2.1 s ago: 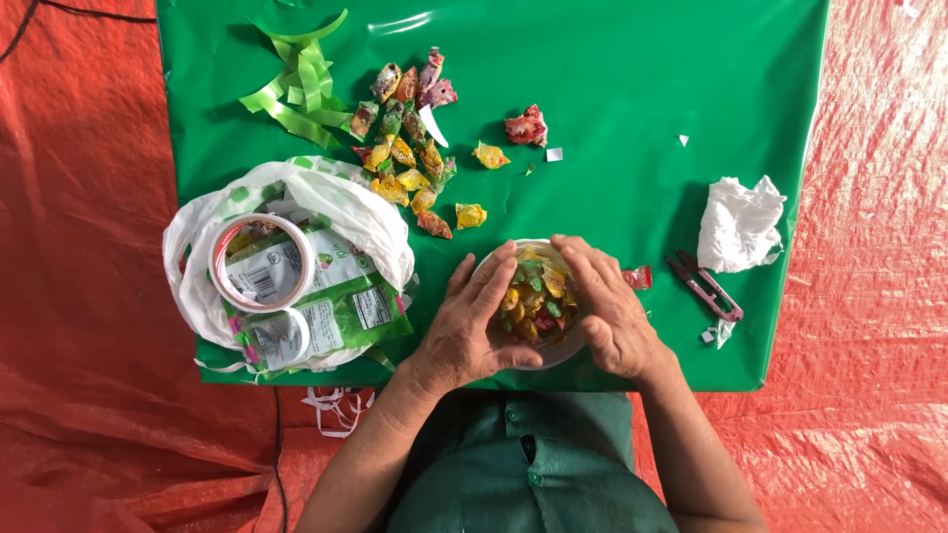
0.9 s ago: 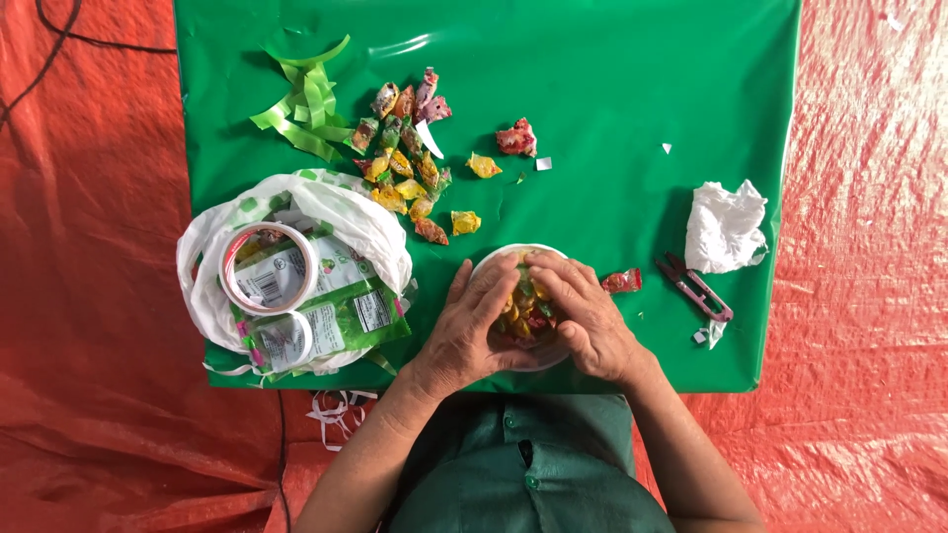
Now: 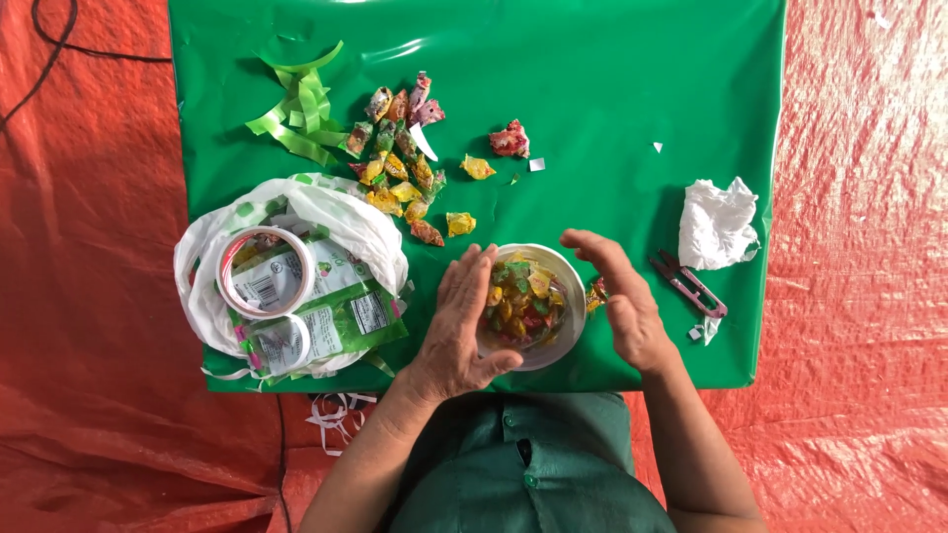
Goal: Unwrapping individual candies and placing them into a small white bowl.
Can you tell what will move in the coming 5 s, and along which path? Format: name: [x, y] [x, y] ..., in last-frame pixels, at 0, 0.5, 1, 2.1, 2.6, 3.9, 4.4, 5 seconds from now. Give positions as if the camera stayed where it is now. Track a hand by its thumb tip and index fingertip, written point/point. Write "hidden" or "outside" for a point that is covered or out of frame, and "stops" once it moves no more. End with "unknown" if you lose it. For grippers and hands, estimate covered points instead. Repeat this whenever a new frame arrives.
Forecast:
yellow wrapped candy: hidden hidden hidden [505, 433] [503, 422] [483, 316] [485, 316] [491, 315]
left hand: [524, 370]/[488, 260] [541, 352]/[487, 274] [525, 359]/[465, 271] [491, 415]/[493, 417] [493, 423]/[496, 383] [500, 328]/[484, 300] [504, 334]/[487, 315] [498, 324]/[492, 320]
right hand: [621, 306]/[573, 233] [541, 320]/[502, 266] [527, 265]/[498, 224] [532, 452]/[526, 415] [523, 428]/[515, 422] [498, 298]/[483, 298] stops

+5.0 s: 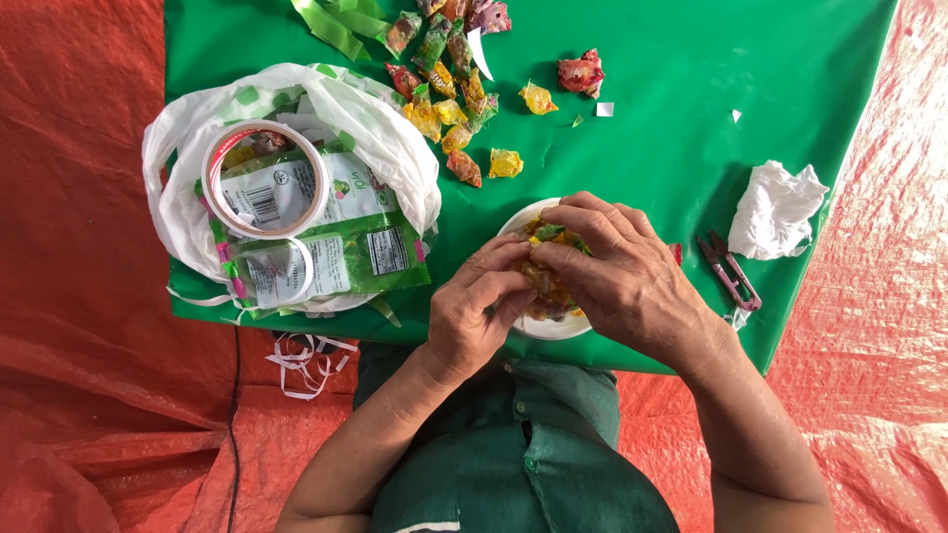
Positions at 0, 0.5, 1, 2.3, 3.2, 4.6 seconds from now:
left hand: [541, 287]/[534, 282] [532, 294]/[529, 267] [542, 295]/[537, 243] [582, 327]/[531, 239] [579, 319]/[536, 237] [557, 324]/[553, 206]
right hand: [551, 262]/[535, 254] [557, 293]/[542, 231] [541, 301]/[535, 248] [556, 296]/[537, 227] [587, 296]/[564, 219] [554, 319]/[533, 269]

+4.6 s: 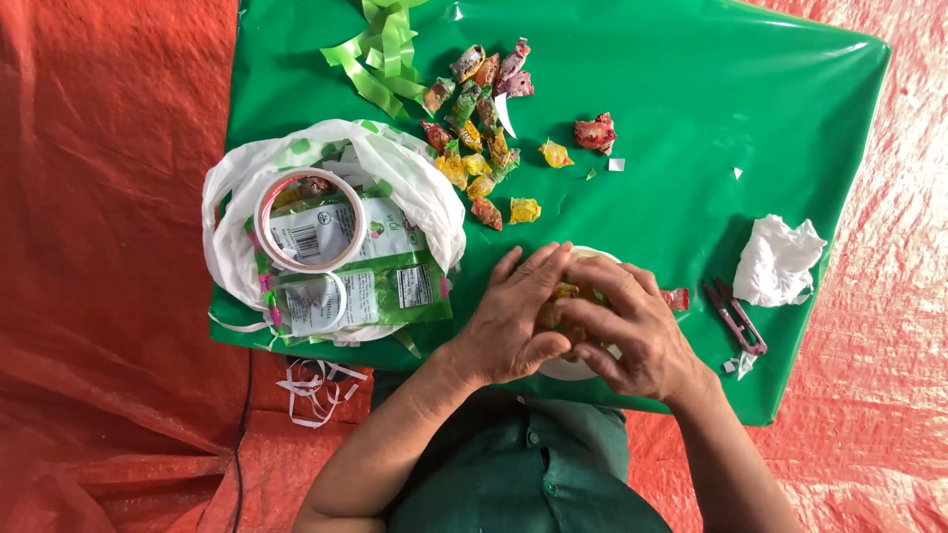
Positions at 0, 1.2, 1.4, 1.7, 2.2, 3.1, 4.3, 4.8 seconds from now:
purple candy with twisted wrapper: [512, 61] [512, 61] [512, 61] [512, 61] [512, 61] [512, 61] [555, 100] [559, 102]
left hand: [570, 360]/[567, 250] [595, 346]/[583, 267] [590, 357]/[586, 266] [592, 381]/[582, 257] [588, 388]/[575, 259] [522, 385]/[518, 359] [520, 376]/[526, 355] [519, 385]/[526, 357]
right hand: [568, 355]/[549, 307] [614, 337]/[593, 273] [630, 347]/[605, 272] [648, 361]/[623, 271] [714, 337]/[716, 257] [586, 153]/[592, 129] [578, 88]/[554, 52] [532, 100]/[543, 92]

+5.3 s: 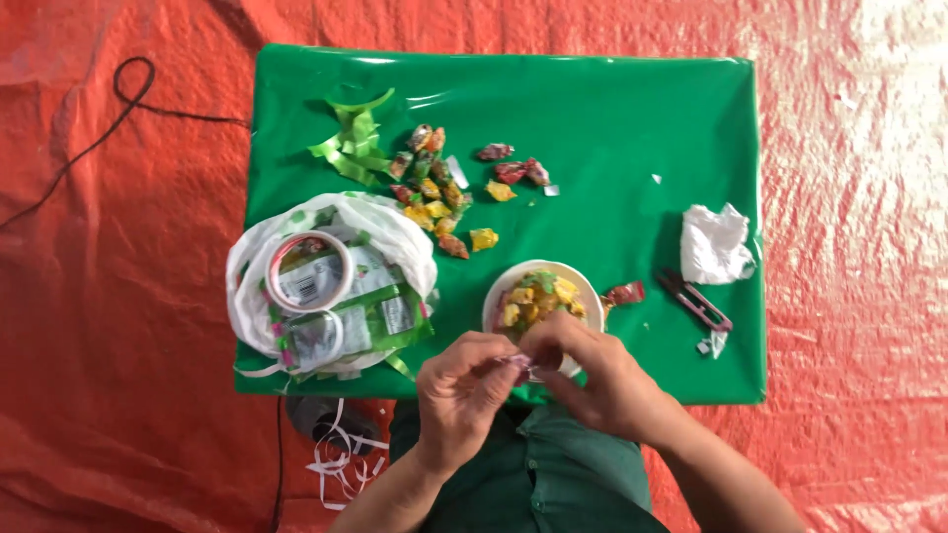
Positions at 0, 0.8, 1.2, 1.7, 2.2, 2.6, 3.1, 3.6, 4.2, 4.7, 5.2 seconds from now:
purple wrapped candy: [520, 363] [606, 359] [642, 357] [606, 358] [523, 346] [518, 334] stops
left hand: [515, 366]/[517, 358] [591, 425]/[580, 413] [516, 360]/[500, 319] [532, 373]/[496, 292] [534, 362]/[499, 293] [529, 352]/[509, 297] [528, 344]/[512, 298] [527, 342]/[508, 298] [540, 371]/[515, 280] [527, 347]/[519, 285] [528, 342]/[521, 285]
right hand: [531, 369]/[525, 359] [584, 427]/[579, 404] [642, 365]/[641, 350] [598, 370]/[599, 357] [523, 349]/[533, 344] [514, 336]/[530, 337] [516, 332]/[532, 334] [615, 338]/[620, 325] [628, 306]/[605, 267] [591, 332]/[578, 280] [583, 334]/[574, 281]

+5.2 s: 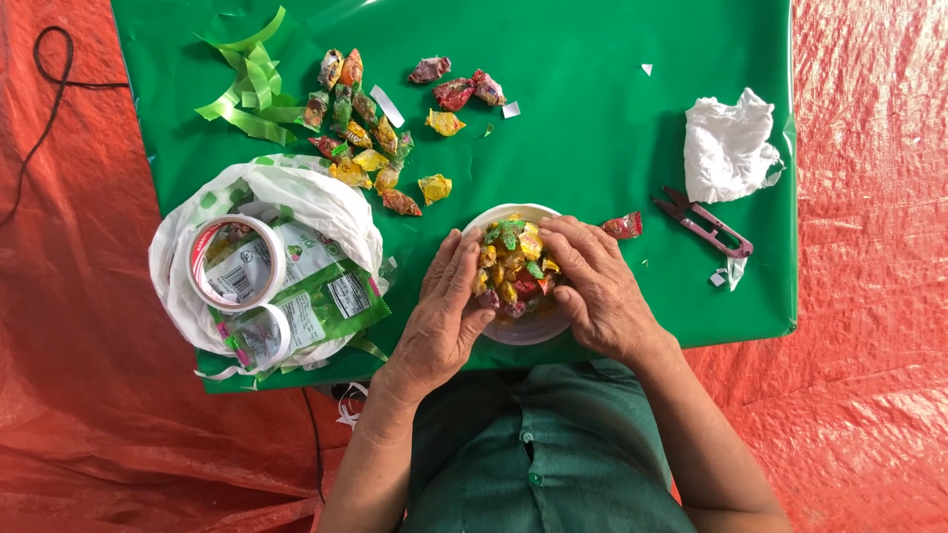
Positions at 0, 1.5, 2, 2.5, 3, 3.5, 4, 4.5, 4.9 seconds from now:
red wrapped candy: [622, 227] [622, 227] [622, 227] [622, 227] [622, 227] [615, 235] [620, 344] [553, 427] [501, 328]
left hand: [497, 308]/[475, 245] [487, 310]/[470, 300] [514, 348]/[443, 238] [524, 320]/[480, 236] [525, 334]/[472, 243] [479, 344]/[423, 283] [565, 405]/[561, 368] [542, 424]/[567, 413] [496, 344]/[451, 273]
right hand: [556, 296]/[541, 229] [556, 300]/[548, 231] [544, 309]/[546, 223] [523, 311]/[529, 228] [525, 314]/[538, 229] [629, 236]/[618, 230] [634, 353]/[631, 336] [570, 438]/[560, 422] [504, 329]/[502, 327]

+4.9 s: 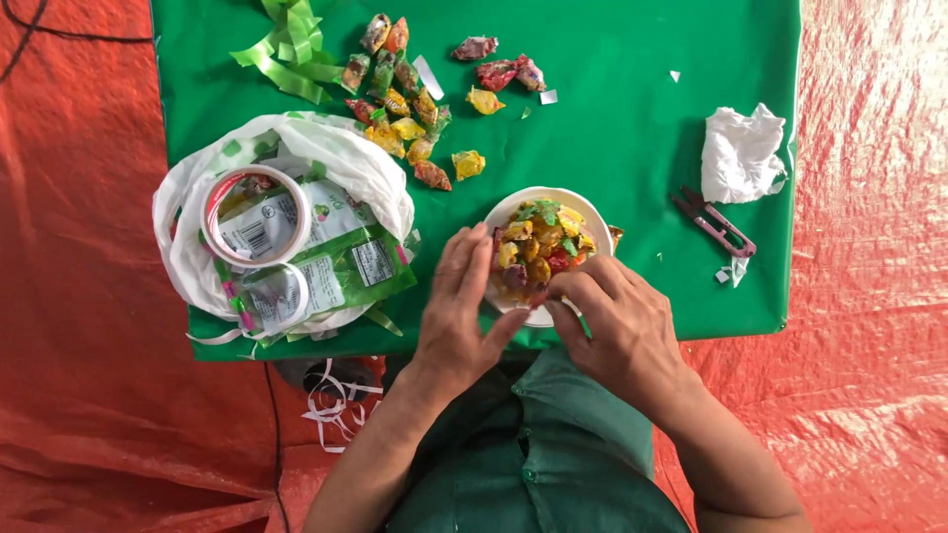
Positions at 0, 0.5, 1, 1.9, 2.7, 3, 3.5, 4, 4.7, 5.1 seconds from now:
left hand: [531, 313]/[491, 240] [539, 295]/[503, 227] [543, 298]/[505, 228] [544, 298]/[486, 217] [545, 290]/[509, 214] [547, 298]/[501, 212] [543, 286]/[510, 215] [541, 288]/[508, 219] [564, 319]/[507, 190] [573, 295]/[540, 192]
right hand: [548, 294]/[546, 292] [544, 279]/[547, 277] [587, 289]/[595, 266] [550, 281]/[550, 278] [539, 294]/[547, 268] [537, 282]/[544, 277] [537, 274]/[545, 271] [562, 286]/[569, 252] [566, 301]/[597, 196] [560, 286]/[567, 203]

